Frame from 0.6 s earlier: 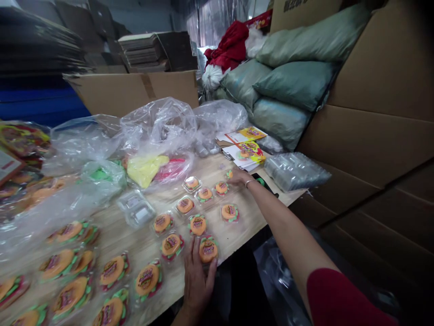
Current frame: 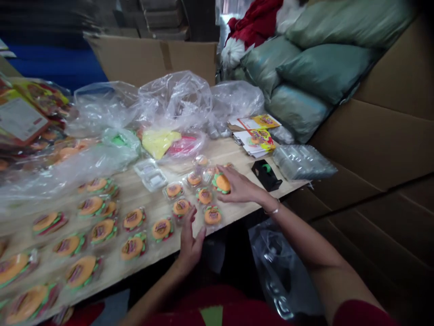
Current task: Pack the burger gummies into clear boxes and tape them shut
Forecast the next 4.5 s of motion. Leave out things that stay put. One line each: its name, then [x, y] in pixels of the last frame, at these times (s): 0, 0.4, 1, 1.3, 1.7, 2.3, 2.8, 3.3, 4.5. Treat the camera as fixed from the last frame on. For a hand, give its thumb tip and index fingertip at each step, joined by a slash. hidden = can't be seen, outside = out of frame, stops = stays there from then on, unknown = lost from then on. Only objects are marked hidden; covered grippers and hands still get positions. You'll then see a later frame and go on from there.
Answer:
burger gummy in a clear plastic box: [221, 183] [184, 250] [163, 307] [153, 303] [156, 296] [167, 299] [170, 307] [176, 317] [173, 312]
left hand: [204, 226]/[198, 209] [180, 238]/[189, 227] [148, 263]/[179, 266] [140, 264]/[164, 266] [148, 255]/[170, 265] [160, 254]/[178, 257] [166, 269]/[174, 280] [170, 302]/[178, 286] [174, 288]/[177, 286]
right hand: [218, 196]/[216, 165] [185, 241]/[192, 205] [172, 261]/[155, 255] [167, 295]/[145, 290] outside [171, 316]/[163, 275] outside/[161, 311] [187, 320]/[183, 293] [181, 287]/[186, 291]

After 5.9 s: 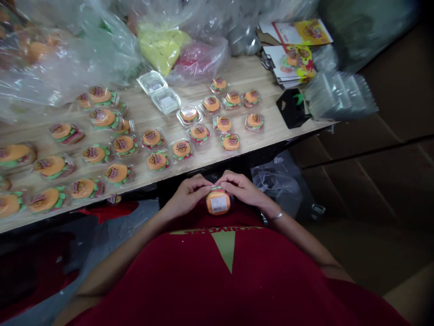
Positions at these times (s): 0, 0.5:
right hand: [221, 187]/[217, 187] [220, 193]/[224, 198]

